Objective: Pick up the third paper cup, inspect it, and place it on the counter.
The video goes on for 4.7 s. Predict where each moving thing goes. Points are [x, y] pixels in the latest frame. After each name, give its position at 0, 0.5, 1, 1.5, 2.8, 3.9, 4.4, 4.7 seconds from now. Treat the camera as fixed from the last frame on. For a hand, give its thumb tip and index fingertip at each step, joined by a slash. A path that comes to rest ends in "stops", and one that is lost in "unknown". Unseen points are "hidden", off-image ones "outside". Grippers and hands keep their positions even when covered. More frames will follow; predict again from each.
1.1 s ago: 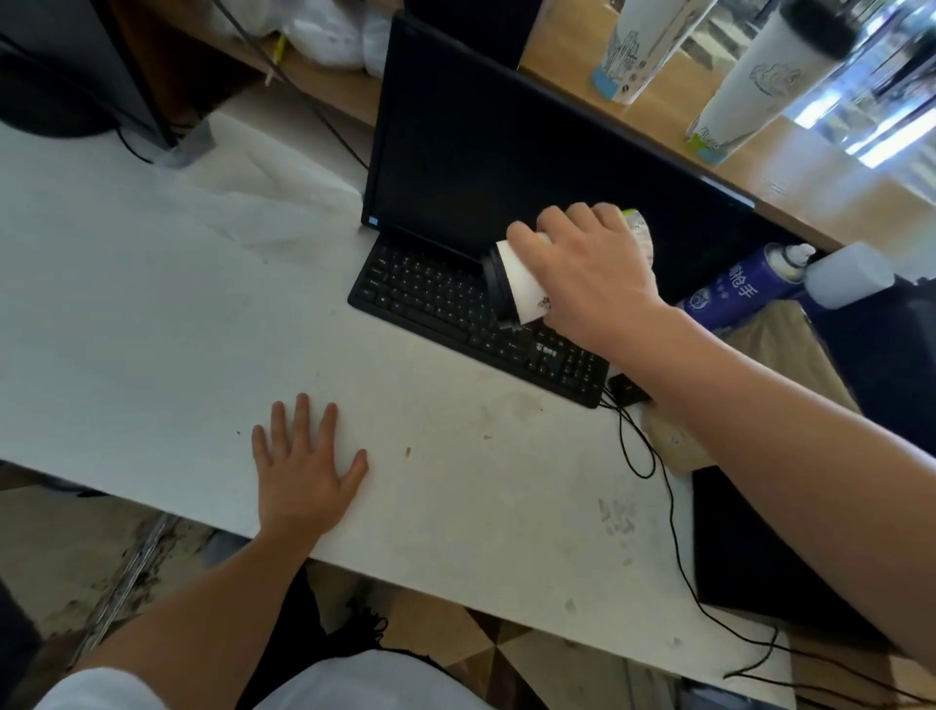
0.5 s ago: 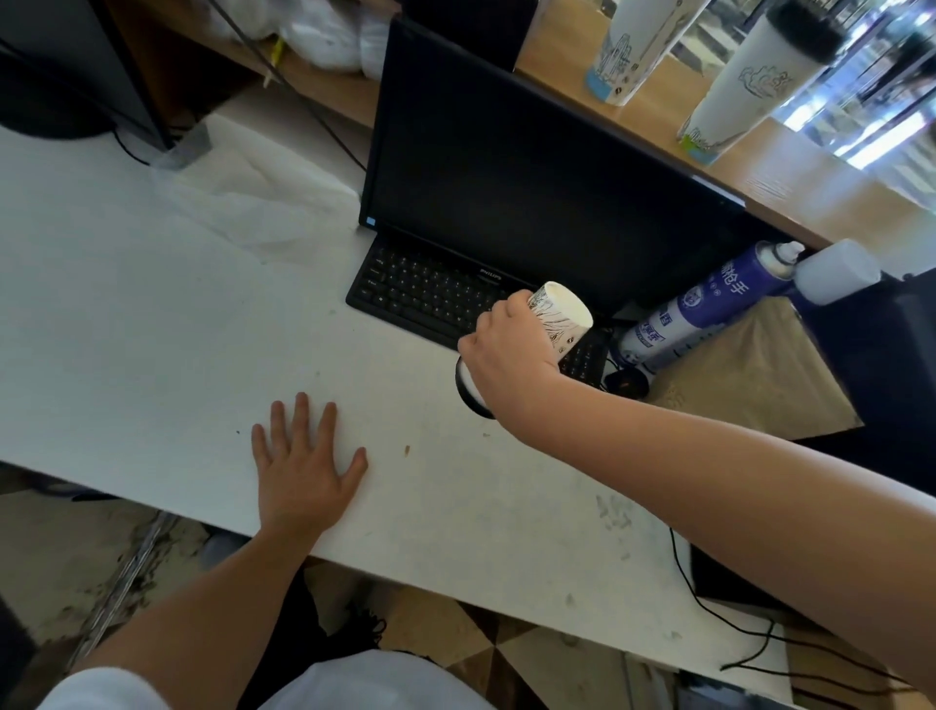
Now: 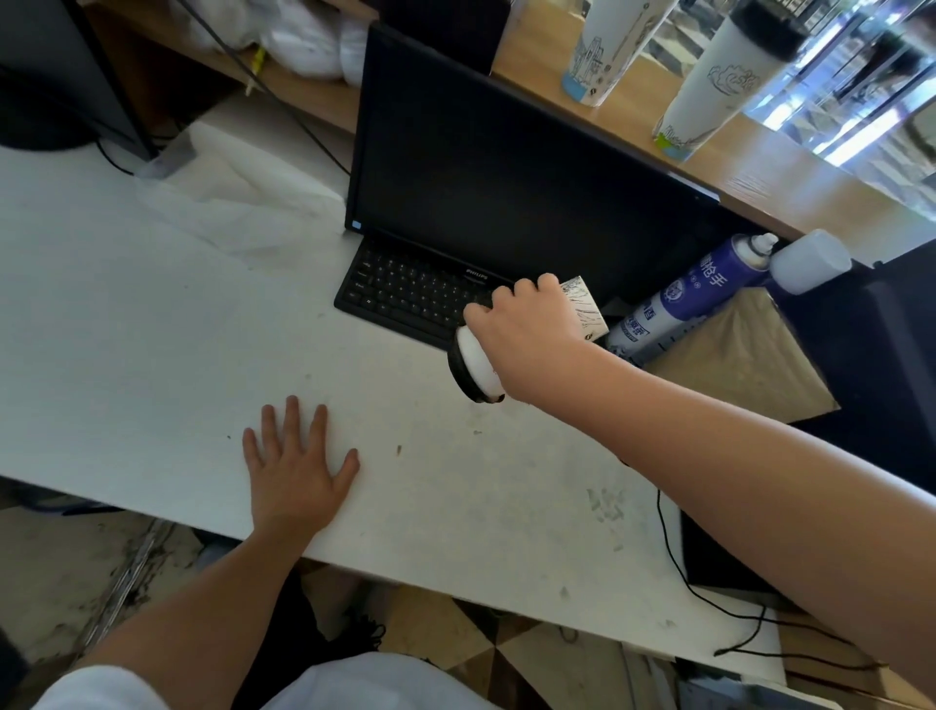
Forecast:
white paper cup with black lid: [524, 340] [490, 314] [485, 370] [515, 372] [501, 366] [733, 261] [822, 137] [813, 133]
left hand: [352, 450]/[315, 409] [353, 451]/[317, 410] [353, 450]/[316, 407] [414, 449]/[387, 378] [489, 423]/[516, 346] [723, 307]/[734, 235] [818, 190]/[816, 131] [806, 182]/[792, 130]
right hand: [510, 367]/[488, 315] [469, 371]/[486, 290] [446, 384]/[486, 336] [473, 382]/[516, 325] [459, 385]/[525, 329] [713, 272]/[761, 226] [807, 148]/[846, 123] [804, 141]/[837, 116]

